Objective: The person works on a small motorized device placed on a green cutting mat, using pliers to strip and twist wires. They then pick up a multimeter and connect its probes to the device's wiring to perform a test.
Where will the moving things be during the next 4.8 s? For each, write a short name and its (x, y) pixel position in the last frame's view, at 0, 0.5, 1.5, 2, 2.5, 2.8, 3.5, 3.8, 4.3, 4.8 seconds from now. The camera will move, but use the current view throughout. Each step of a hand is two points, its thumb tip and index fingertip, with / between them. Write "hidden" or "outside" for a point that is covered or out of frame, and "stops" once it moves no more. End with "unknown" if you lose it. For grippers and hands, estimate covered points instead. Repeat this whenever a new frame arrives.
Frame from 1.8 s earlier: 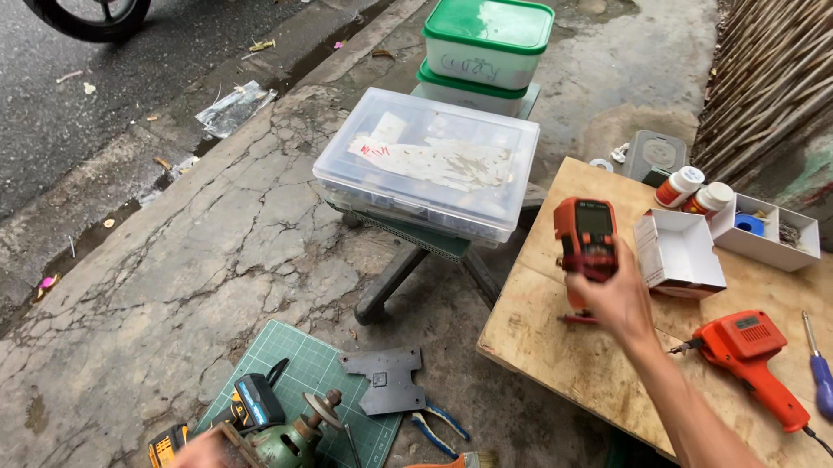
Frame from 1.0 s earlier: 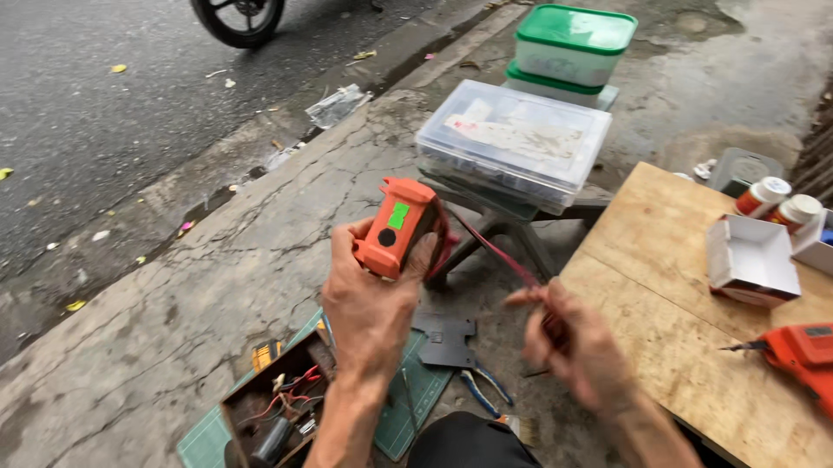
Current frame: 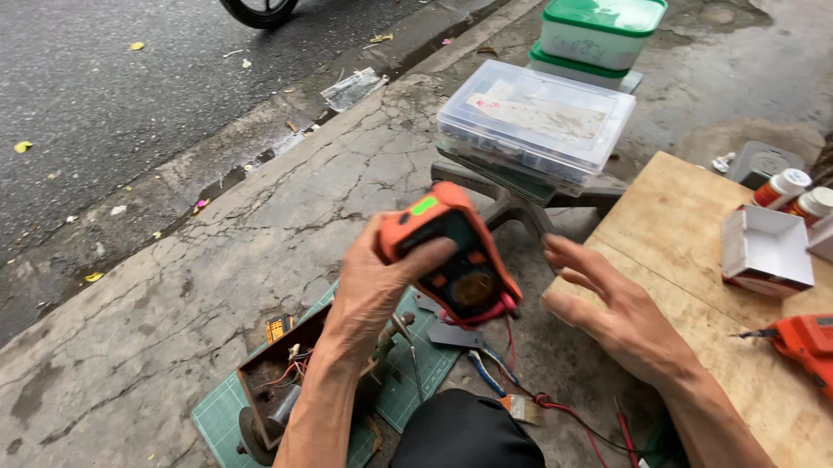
orange digital multimeter: (453, 257) (518, 280) (457, 282) (510, 305) (579, 295) (633, 280) (651, 277) (589, 289) (519, 295) (525, 308)
red and black test leads: (553, 406) (553, 406) (553, 406) (553, 406) (553, 406) (566, 362) (517, 325) (604, 392) stops
left hand: (448, 247)/(424, 223) (493, 199)/(494, 203) (397, 226)/(462, 236) (471, 226)/(495, 246) (561, 246)/(535, 246) (567, 366)/(559, 377) (510, 350)/(498, 364) (602, 300)/(537, 246) (518, 262)/(498, 249) (515, 267)/(540, 288)
right hand: (554, 299)/(548, 242) (584, 257)/(528, 256) (507, 327)/(504, 292) (573, 311)/(536, 303) (607, 328)/(587, 311) (643, 303)/(633, 301) (653, 303)/(652, 295) (596, 335)/(612, 305) (560, 332)/(549, 308) (559, 348)/(552, 319)

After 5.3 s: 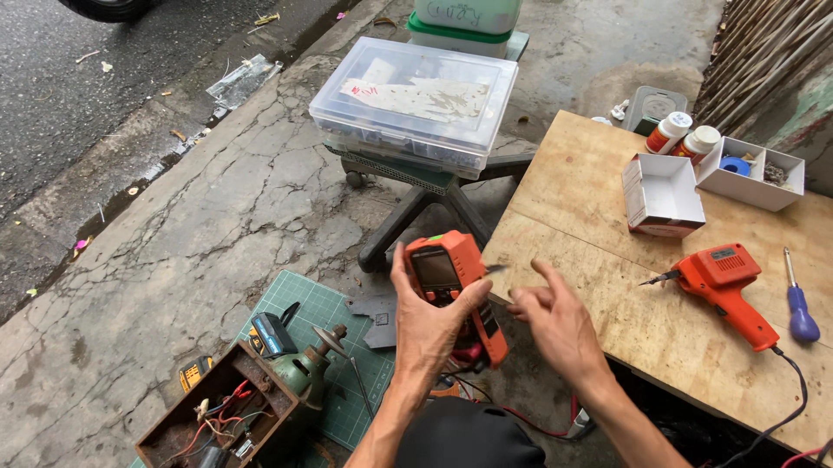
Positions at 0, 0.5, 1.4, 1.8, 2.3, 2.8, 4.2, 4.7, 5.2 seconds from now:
orange digital multimeter: (456, 296) (567, 237) (595, 234) stops
red and black test leads: (514, 413) (514, 413) (514, 413) (463, 371) (444, 331) (453, 345) (450, 361) (436, 351) (432, 329)
left hand: (496, 284)/(401, 239) (475, 267)/(439, 235) (424, 381)/(412, 360) (420, 370)/(400, 345) (417, 350)/(424, 367) (430, 361)/(428, 382) (433, 370)/(434, 376) (425, 359)/(429, 349) (393, 356)/(384, 348)
right hand: (518, 295)/(535, 266) (572, 237)/(579, 205) (546, 382)/(549, 370) (445, 385)/(452, 393) (576, 270)/(573, 266) (581, 254)/(598, 259) (590, 251)/(595, 250) (490, 324)/(465, 364) (513, 289)/(508, 291)

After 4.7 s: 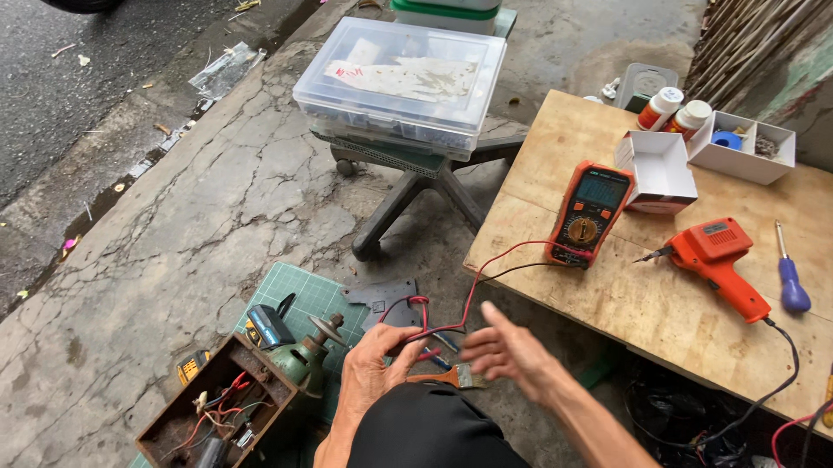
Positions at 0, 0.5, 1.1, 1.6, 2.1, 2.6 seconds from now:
red and black test leads: (427, 331) (431, 308) (466, 344) (439, 350) (284, 273) (259, 431)
left hand: (421, 343)/(424, 334) (388, 342)/(379, 334) (367, 354)/(365, 372) (425, 336)/(410, 339) (304, 399)/(323, 398) outside/(212, 438)
right hand: (484, 306)/(461, 347) (507, 270)/(502, 273) (553, 299)/(552, 312) (382, 276)/(378, 314) (260, 303)/(262, 311) (265, 458)/outside

